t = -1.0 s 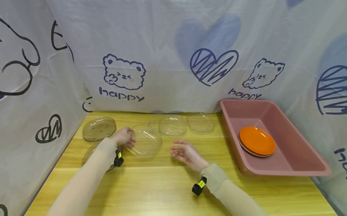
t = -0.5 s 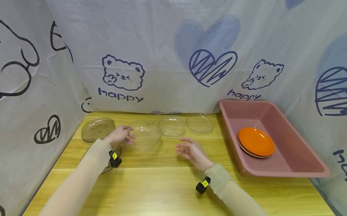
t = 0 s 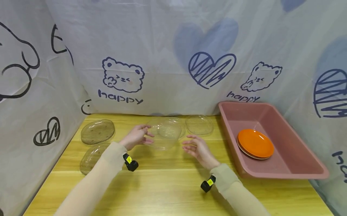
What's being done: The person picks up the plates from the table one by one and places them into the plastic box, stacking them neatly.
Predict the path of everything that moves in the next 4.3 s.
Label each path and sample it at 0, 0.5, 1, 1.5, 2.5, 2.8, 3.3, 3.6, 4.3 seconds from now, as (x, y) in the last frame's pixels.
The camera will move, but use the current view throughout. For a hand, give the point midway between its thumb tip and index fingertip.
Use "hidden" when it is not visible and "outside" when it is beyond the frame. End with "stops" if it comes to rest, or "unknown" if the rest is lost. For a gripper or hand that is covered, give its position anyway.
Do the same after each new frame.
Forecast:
large clear plate: (163, 133) (177, 134) (183, 136) (187, 139) (191, 135) (195, 133) (206, 128) (219, 124) (245, 120)
left hand: (150, 127) (162, 128) (168, 131) (171, 133) (174, 130) (175, 126) (183, 127) (193, 129) (224, 140)
right hand: (187, 137) (193, 132) (193, 132) (194, 136) (198, 137) (202, 135) (215, 129) (225, 127) (249, 123)

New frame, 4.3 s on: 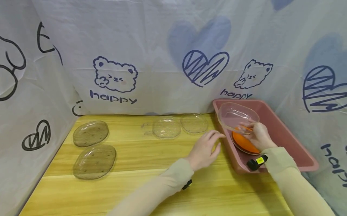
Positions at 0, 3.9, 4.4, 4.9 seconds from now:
large clear plate: (239, 118) hidden hidden (253, 138)
left hand: (219, 138) (237, 160) (237, 160) (236, 156)

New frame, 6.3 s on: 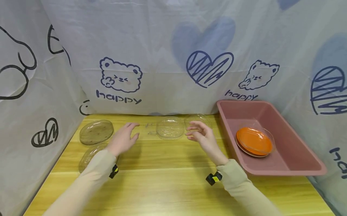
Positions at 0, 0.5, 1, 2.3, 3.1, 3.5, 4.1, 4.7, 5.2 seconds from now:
large smoky brown transparent plate: (94, 157) (94, 157) (101, 159) (115, 159) (131, 157) (142, 156) (163, 150) (178, 146) (183, 145)
left hand: (140, 127) (104, 134) (92, 145) (109, 153) (125, 147) (136, 144) (155, 140) (168, 135) (172, 134)
right hand: (188, 126) (170, 134) (161, 139) (157, 147) (160, 147) (170, 146) (186, 144) (193, 138) (194, 137)

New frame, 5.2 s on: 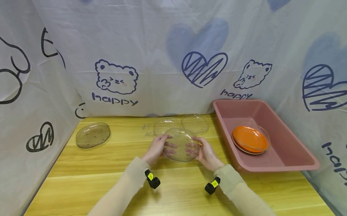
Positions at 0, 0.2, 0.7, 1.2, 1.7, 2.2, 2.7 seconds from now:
large smoky brown transparent plate: (181, 145) (182, 145) (183, 147) (187, 144) (194, 139) (200, 133) (209, 128)
left hand: (170, 134) (171, 135) (171, 137) (168, 136) (173, 141) (178, 144) (188, 144)
right hand: (191, 137) (189, 139) (188, 143) (193, 141) (200, 137) (206, 132) (215, 127)

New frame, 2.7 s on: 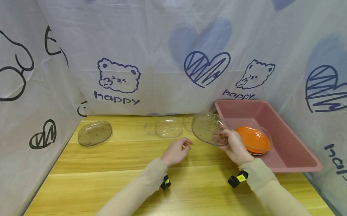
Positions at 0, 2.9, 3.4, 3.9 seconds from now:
large smoky brown transparent plate: (211, 128) hidden (255, 135) (255, 136)

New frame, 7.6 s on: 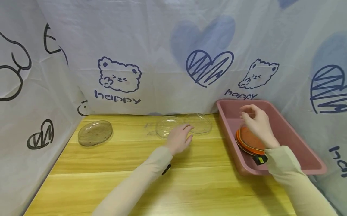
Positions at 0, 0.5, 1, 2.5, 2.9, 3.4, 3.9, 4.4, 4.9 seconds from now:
small clear textured plate: (169, 127) (169, 127) (170, 127) (166, 145) (166, 145) (166, 146) (167, 145) (171, 146) (178, 143)
left hand: (191, 130) (172, 132) (168, 138) (157, 131) (157, 131) (156, 134) (156, 135) (157, 136) (164, 132)
right hand: (237, 111) (207, 123) (195, 134) (187, 139) (187, 141) (185, 142) (186, 142) (192, 142) (196, 141)

